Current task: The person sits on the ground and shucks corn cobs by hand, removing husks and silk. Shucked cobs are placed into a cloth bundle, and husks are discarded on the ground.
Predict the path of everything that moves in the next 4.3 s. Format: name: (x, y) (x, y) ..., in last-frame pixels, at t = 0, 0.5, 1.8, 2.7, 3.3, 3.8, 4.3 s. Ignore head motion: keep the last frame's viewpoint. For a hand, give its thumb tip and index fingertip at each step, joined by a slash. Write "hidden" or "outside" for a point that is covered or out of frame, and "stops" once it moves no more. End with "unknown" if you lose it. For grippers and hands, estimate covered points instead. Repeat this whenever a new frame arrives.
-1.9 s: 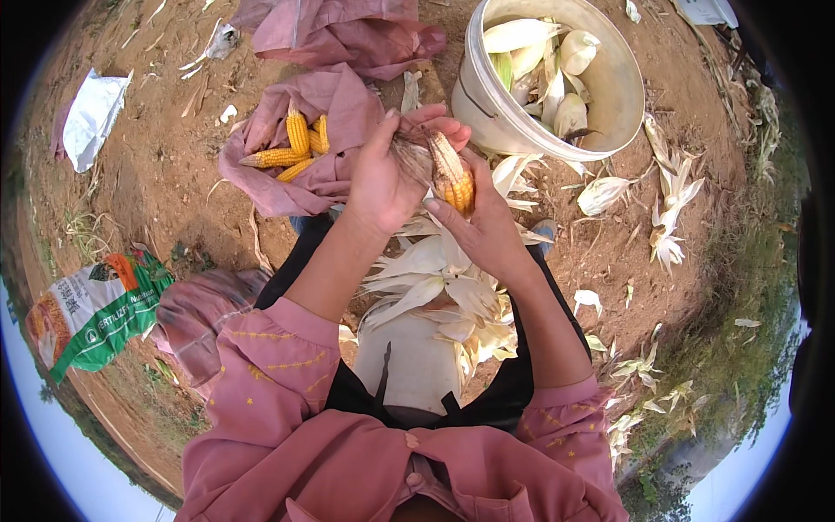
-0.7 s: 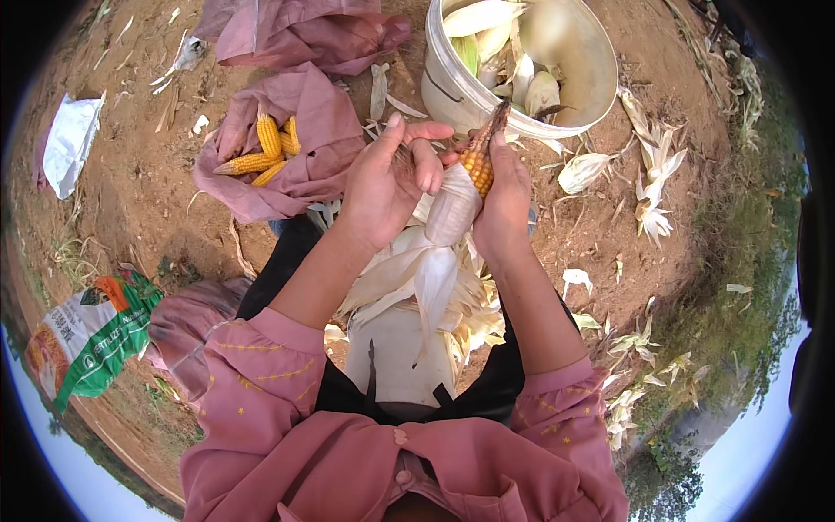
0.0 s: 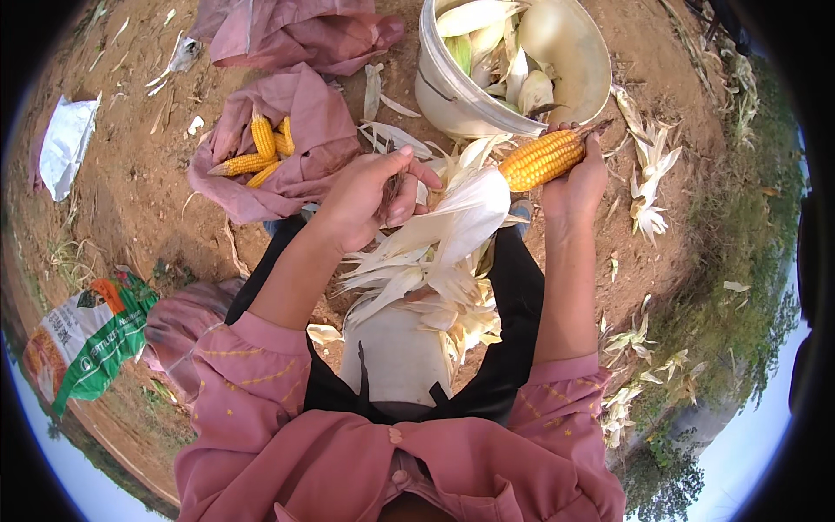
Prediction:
yellow corn cob: (543, 159) (459, 173) (419, 143) (429, 157) (424, 151) (437, 158) (445, 163)
pale corn husk: (459, 218) (416, 259) (390, 255) (374, 278) (383, 272) (335, 240) (336, 234)
left hand: (406, 147)/(434, 183) (464, 210)/(446, 159) (432, 177)/(402, 150) (436, 189)/(406, 152) (432, 182)/(401, 148) (433, 191)/(412, 150) (434, 198)/(425, 158)
right hand: (594, 136)/(572, 124) (500, 123)/(471, 126) (482, 151)/(491, 154) (461, 136)/(465, 142) (457, 168)/(466, 168) (474, 126)/(471, 137) (485, 139)/(484, 148)

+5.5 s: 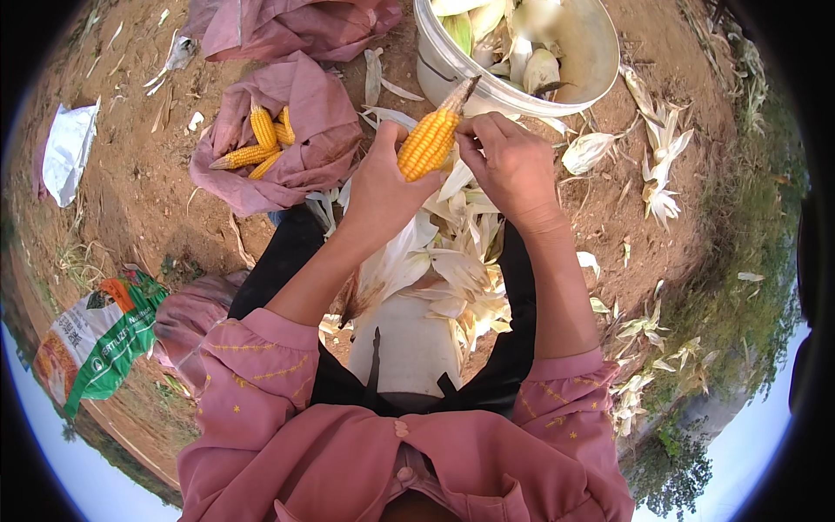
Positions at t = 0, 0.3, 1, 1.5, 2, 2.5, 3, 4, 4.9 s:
pale corn husk: (391, 261) (390, 253) (401, 245) (416, 247) (410, 243) (409, 245) (413, 242) (414, 243) (422, 251)
left hand: (441, 176)/(409, 142) (444, 165)/(417, 143) (447, 176)/(422, 144) (450, 165)/(431, 141) (440, 155)/(420, 134) (447, 163)/(426, 135) (434, 151)/(420, 133) (440, 156)/(428, 134) (433, 153)/(430, 140)
right hand: (465, 138)/(471, 129) (498, 155)/(503, 155) (478, 112)/(469, 125) (475, 133)/(479, 142) (466, 121)/(466, 124) (465, 138)/(470, 144) (472, 134)/(467, 130) (476, 106)/(468, 103) (472, 112)/(469, 122)

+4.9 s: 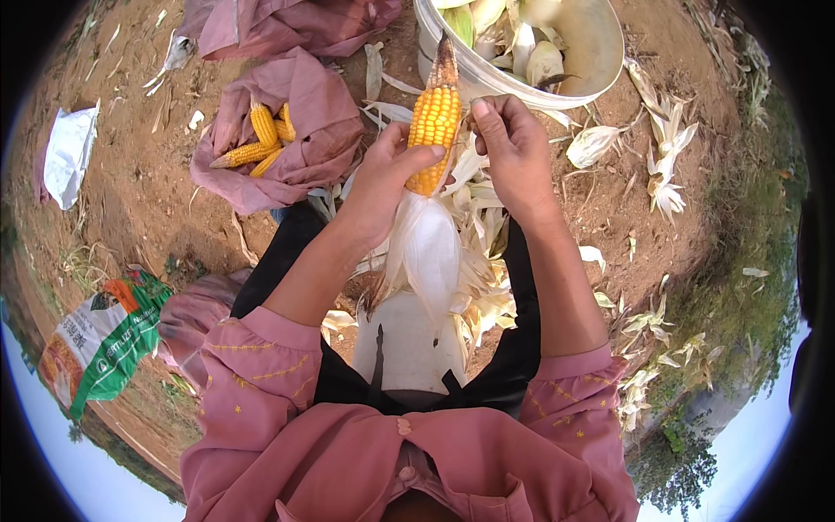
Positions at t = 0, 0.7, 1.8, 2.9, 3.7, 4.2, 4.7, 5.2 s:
yellow corn cob: (434, 128) (413, 110) (404, 108) (432, 140) (451, 172) (426, 156) (459, 182) (462, 197)
pale corn husk: (425, 248) (426, 236) (421, 240) (393, 267) (400, 110) (440, 41) (500, 88) (534, 77)
left hand: (436, 148)/(432, 135) (411, 124)/(414, 118) (395, 120)/(413, 121) (452, 152)/(447, 139) (436, 181)/(468, 140) (453, 150)/(438, 141) (477, 211)/(465, 179) (482, 187)/(483, 192)
right hand: (475, 105)/(472, 116) (476, 116)/(477, 127) (426, 202)/(436, 204) (480, 97)/(476, 123) (475, 102)/(434, 133) (442, 117)/(447, 120) (493, 95)/(483, 96) (523, 97)/(514, 103)

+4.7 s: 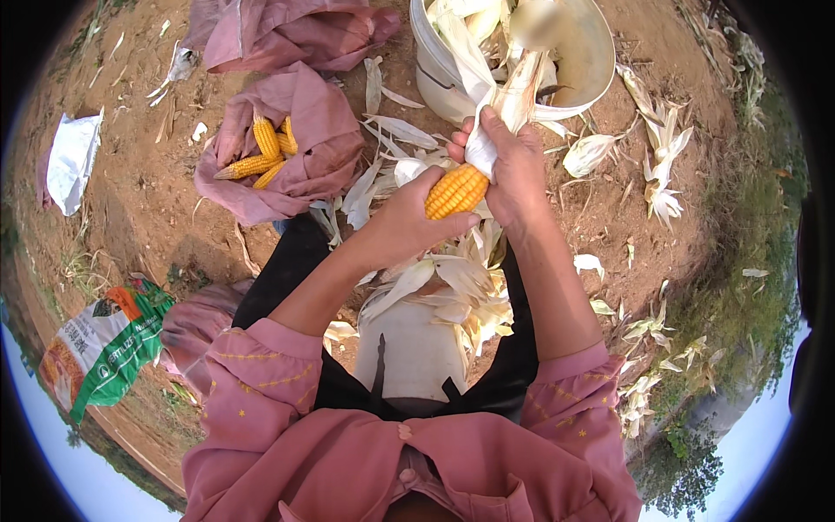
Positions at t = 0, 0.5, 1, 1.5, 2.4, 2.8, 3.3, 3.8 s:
yellow corn cob: (455, 193) (458, 207) (454, 188) (458, 194) (423, 190) (423, 177) (439, 151) (250, 144)
pale corn husk: (493, 102) (526, 89) (520, 54) (525, 79) (517, 61) hidden hidden hidden
left hand: (472, 221)/(462, 190) (477, 197)/(479, 203) (465, 177)/(475, 178) (482, 211)/(475, 211) (421, 178)/(456, 198) (433, 170)/(453, 177) (456, 182)/(444, 152) (353, 144)/(350, 139)
right hand: (486, 108)/(477, 110) (516, 110)/(507, 115) (485, 98)/(460, 105) (505, 100)/(485, 108) (497, 98)/(483, 117) (454, 122)/(451, 127) (460, 111)/(461, 109) (444, 133)/(441, 128)

